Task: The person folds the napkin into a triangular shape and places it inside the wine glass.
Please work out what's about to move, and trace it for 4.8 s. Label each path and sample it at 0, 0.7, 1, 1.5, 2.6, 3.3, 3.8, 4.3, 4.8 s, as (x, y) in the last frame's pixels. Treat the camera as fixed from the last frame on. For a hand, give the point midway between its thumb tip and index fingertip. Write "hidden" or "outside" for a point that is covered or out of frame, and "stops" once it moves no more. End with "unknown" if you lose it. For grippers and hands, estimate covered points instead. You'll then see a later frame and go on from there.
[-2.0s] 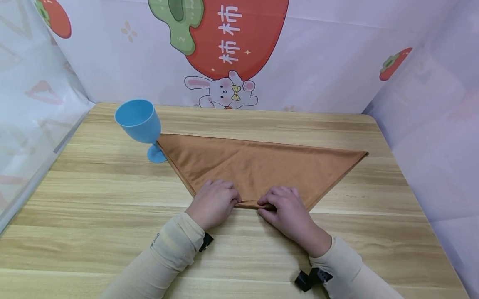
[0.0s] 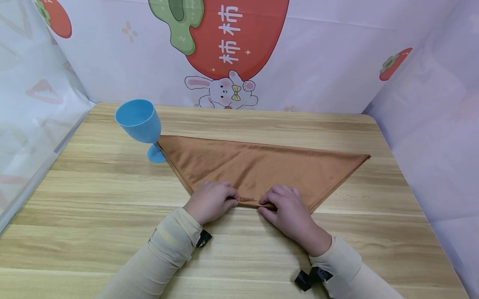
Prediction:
right hand: (260, 209) (261, 208) (261, 208) (260, 210) (261, 203) stops

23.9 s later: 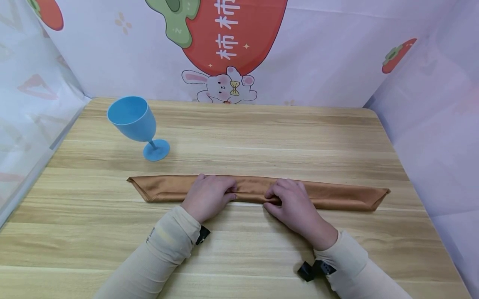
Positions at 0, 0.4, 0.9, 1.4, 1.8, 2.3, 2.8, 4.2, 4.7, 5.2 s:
brown cloth napkin: (254, 189) (254, 189) (255, 191) (255, 191) (254, 191) (254, 192) (254, 193) (256, 199) stops

